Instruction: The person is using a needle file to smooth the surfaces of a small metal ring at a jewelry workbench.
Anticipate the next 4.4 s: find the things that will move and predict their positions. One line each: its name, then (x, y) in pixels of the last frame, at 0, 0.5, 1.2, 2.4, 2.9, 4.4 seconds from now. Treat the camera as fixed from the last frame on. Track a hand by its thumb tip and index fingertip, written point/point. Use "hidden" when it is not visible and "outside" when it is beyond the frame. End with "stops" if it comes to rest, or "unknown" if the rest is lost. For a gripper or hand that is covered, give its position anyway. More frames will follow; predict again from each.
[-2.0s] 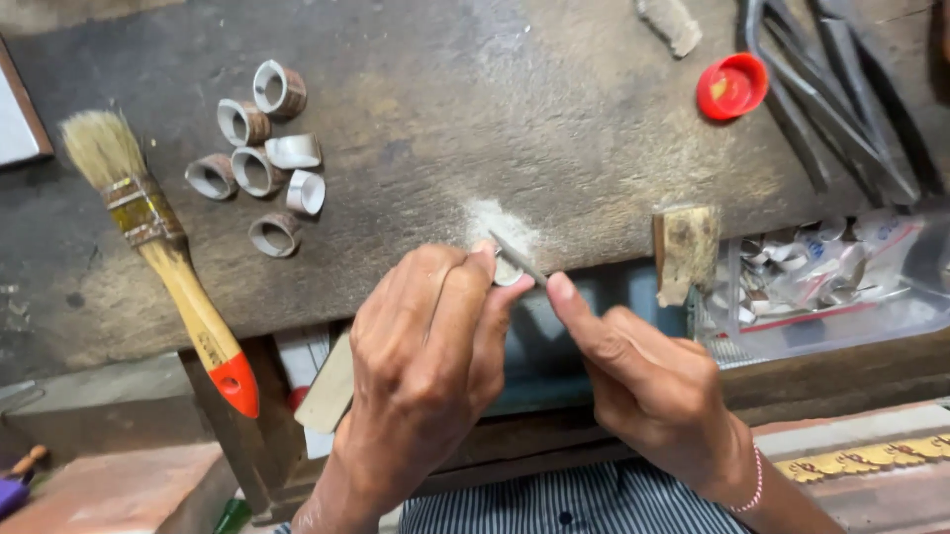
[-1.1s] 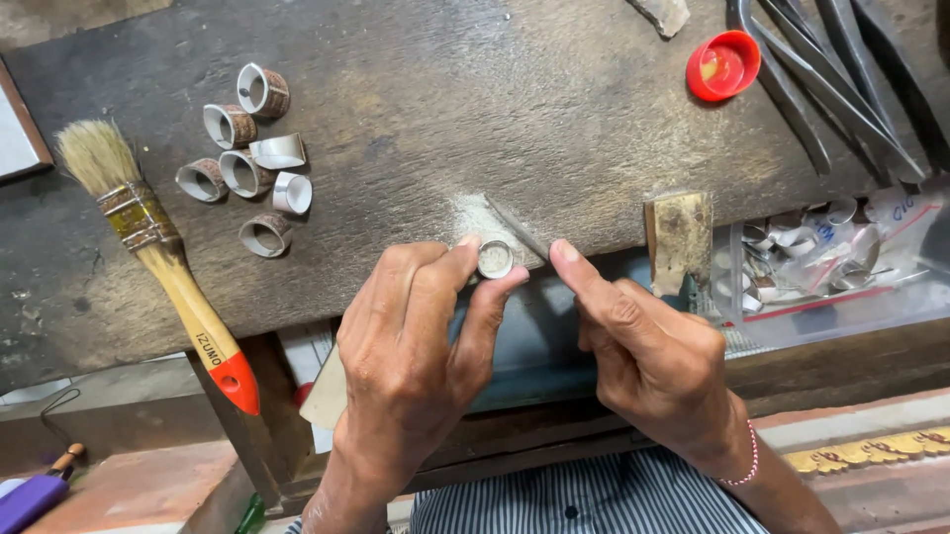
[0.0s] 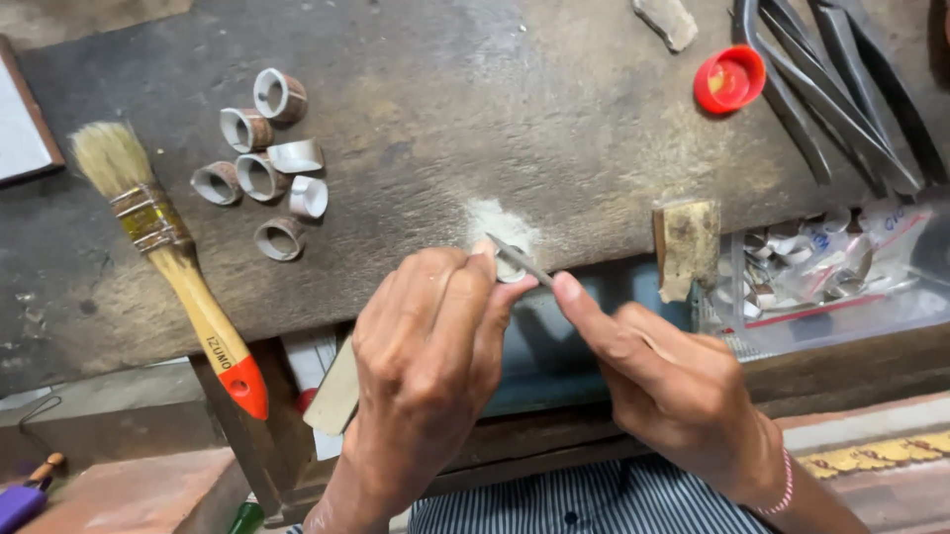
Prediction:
steel needle file: (531, 268) (511, 238) (513, 244) (525, 279) (505, 250) (540, 246)
left hand: (519, 277)/(493, 258) (509, 283)/(492, 262) (496, 271)/(486, 265) (500, 279)/(485, 268) (498, 276)/(489, 279) (502, 279)/(490, 264)
right hand: (602, 331)/(570, 288) (583, 296)/(547, 254) (579, 314)/(543, 268) (600, 339)/(562, 298) (579, 318)/(542, 271) (610, 319)/(579, 268)

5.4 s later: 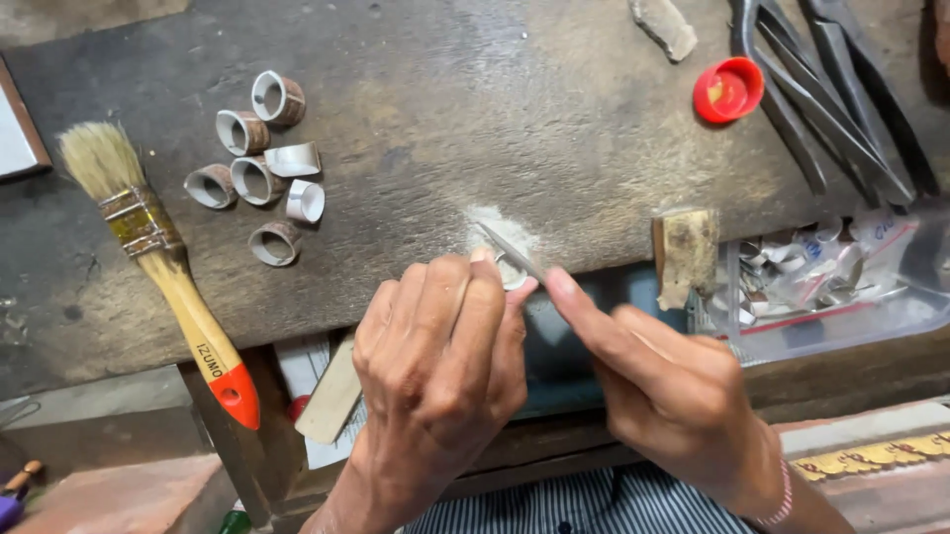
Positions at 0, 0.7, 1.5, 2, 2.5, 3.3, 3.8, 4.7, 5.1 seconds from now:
small silver ring: (509, 270) (508, 276) (555, 328) (557, 325) (560, 338) (582, 346) (571, 348) (450, 306) (429, 296)
steel needle file: (522, 260) (551, 240) (579, 273) (580, 273) (582, 294) (609, 274) (607, 261) (528, 252) (528, 253)
left hand: (515, 282)/(490, 260) (523, 287)/(491, 266) (566, 354)/(535, 327) (567, 353)/(539, 318) (566, 372)/(559, 332) (582, 390)/(568, 329) (577, 385)/(581, 334) (473, 344)/(444, 288) (457, 338)/(418, 278)
right hand: (597, 329)/(560, 285) (600, 312)/(583, 253) (586, 328)/(567, 309) (588, 329)/(575, 312) (590, 343)/(588, 323) (609, 325)/(597, 310) (608, 325)/(605, 284) (586, 312)/(557, 268) (591, 315)/(555, 266)

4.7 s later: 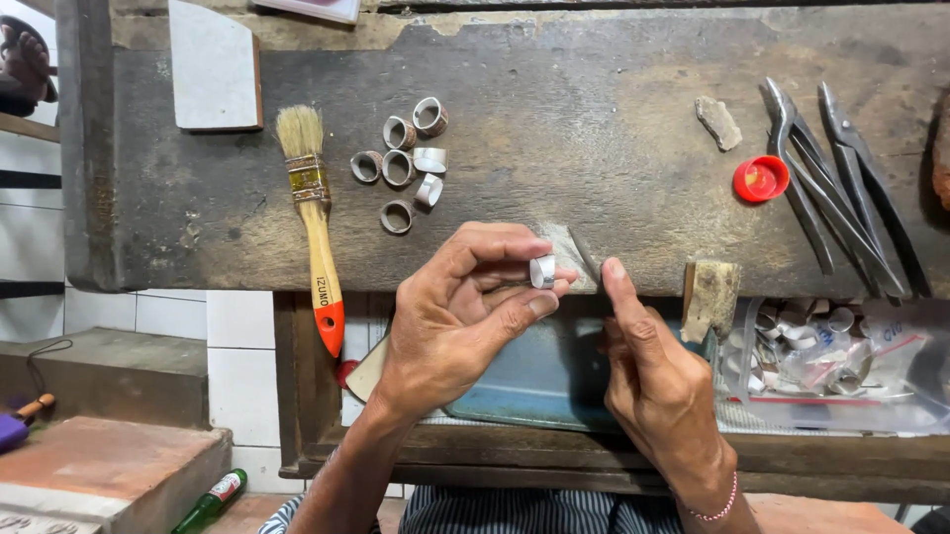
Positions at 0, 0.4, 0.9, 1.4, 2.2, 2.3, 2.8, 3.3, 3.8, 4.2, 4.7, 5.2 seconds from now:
small silver ring: (543, 271) (529, 262) (514, 261) (509, 265) (517, 243) (518, 244) (516, 246) (517, 252) (519, 254) (516, 253) (527, 262) (526, 269)
steel needle file: (592, 264) (592, 266) (590, 273) (586, 276) (584, 280) (585, 281) (586, 284) (585, 285) (585, 285) (584, 286) (586, 287) (593, 295)
left hand: (551, 305)/(544, 256) (542, 297)/(526, 247) (532, 282)/(525, 237) (547, 287)/(513, 276) (531, 288)/(522, 252) (531, 286)/(525, 250) (526, 272)/(520, 255) (525, 275)/(518, 267) (529, 277)/(516, 264) (525, 278)/(506, 225) (538, 285)/(527, 250) (534, 298)/(519, 246)
right hand: (628, 325)/(616, 276) (631, 329)/(614, 276) (620, 329)/(611, 277) (615, 332)/(611, 278) (614, 333)/(609, 279) (615, 331)/(610, 279) (612, 331)/(611, 279) (610, 334)/(611, 280) (613, 334)/(612, 280) (610, 331)/(609, 279) (608, 331)/(610, 279) (603, 348)/(621, 300)

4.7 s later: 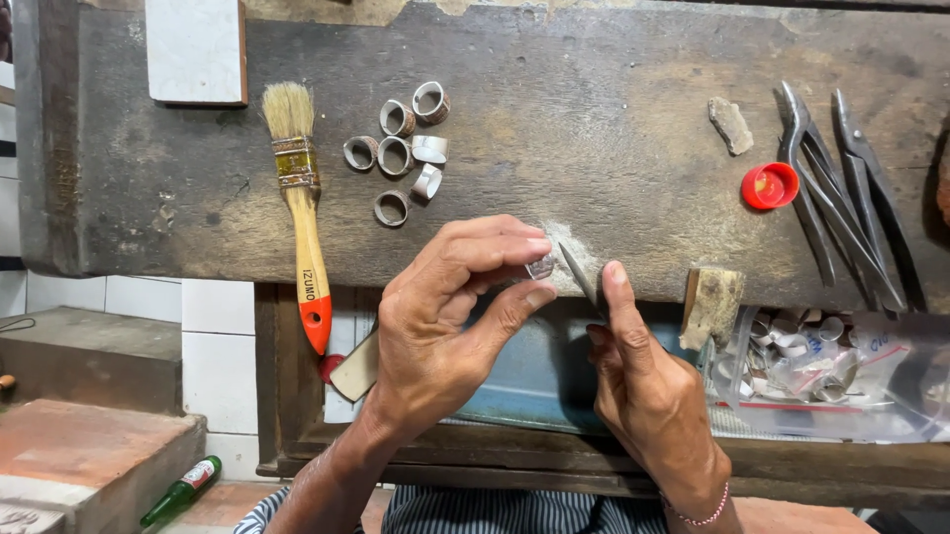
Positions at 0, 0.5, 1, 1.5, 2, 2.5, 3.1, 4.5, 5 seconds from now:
small silver ring: (539, 264) (537, 271) (538, 273) (542, 276) (550, 278) (565, 270) (541, 268) hidden hidden
steel needle file: (589, 289) (597, 298) (586, 287) (588, 288) (597, 283) (626, 293) (612, 308) (577, 295) (575, 294)
left hand: (549, 289)/(540, 252) (544, 302)/(531, 247) (542, 303)/(533, 247) (535, 300)/(544, 254) (547, 324)/(548, 254) (556, 282)/(572, 250) (551, 280)/(542, 250) (513, 272)/(503, 277) (512, 269)/(511, 274)
right hand: (609, 334)/(616, 282) (604, 352)/(627, 304) (612, 338)/(615, 291) (616, 339)/(615, 292) (619, 343)/(625, 298) (656, 353)/(652, 314) (660, 363)/(637, 329) (662, 348)/(598, 316) (634, 342)/(597, 314)

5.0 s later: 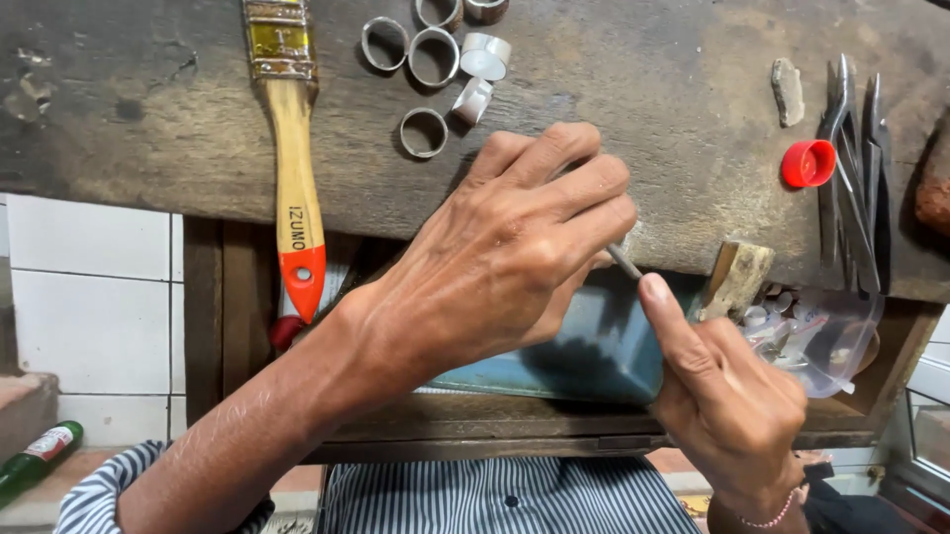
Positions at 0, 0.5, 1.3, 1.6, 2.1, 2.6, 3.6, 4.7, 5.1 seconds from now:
steel needle file: (625, 263) (625, 261) (636, 249) (619, 253) (612, 242) (633, 249) (636, 248) (623, 246) (628, 255)
left hand: (585, 230)/(599, 237) (597, 230)/(608, 228) (600, 247)/(612, 226) (590, 234)/(605, 230) (599, 230)/(604, 232) (592, 248)/(615, 225) (590, 227)/(609, 235) stops
right hand: (687, 319)/(655, 287) (694, 321)/(653, 285) (690, 303)/(669, 270) (679, 309)/(645, 273) (686, 289)/(628, 254) (697, 307)/(670, 276) (697, 304)/(661, 269) (700, 294)/(644, 260) (704, 300)/(658, 272)

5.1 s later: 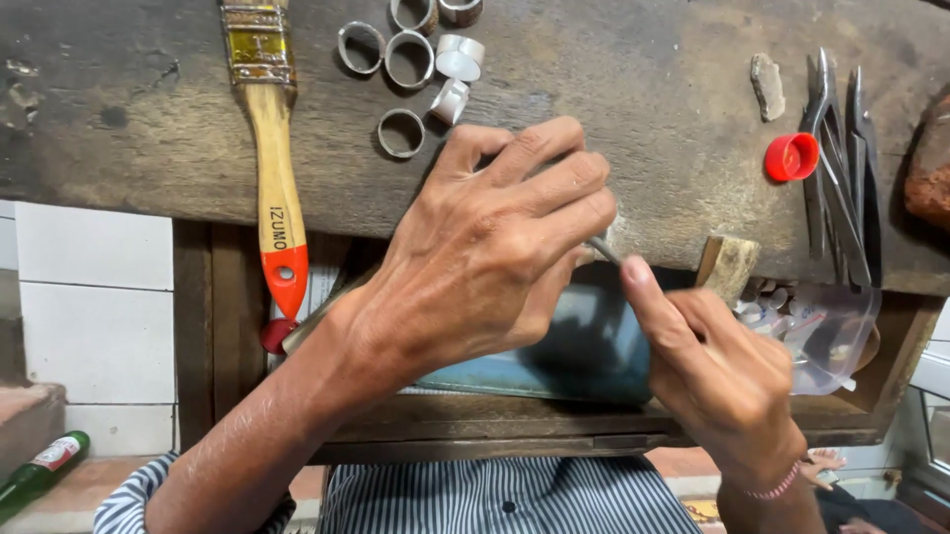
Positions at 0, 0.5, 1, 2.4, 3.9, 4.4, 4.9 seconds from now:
steel needle file: (607, 252) (595, 246) (589, 237) (616, 259) (610, 240) (614, 248) (648, 251)
left hand: (567, 226)/(583, 228) (559, 240)/(574, 231) (565, 231)/(579, 226) (591, 247)/(588, 213) (574, 241)/(582, 220) (562, 229)/(574, 227) (565, 244)/(592, 213)
right hand: (683, 295)/(635, 268) (694, 294)/(627, 266) (679, 273)/(607, 247) (693, 312)/(658, 285) (671, 294)/(643, 260) (682, 303)/(649, 271) (709, 309)/(690, 280)

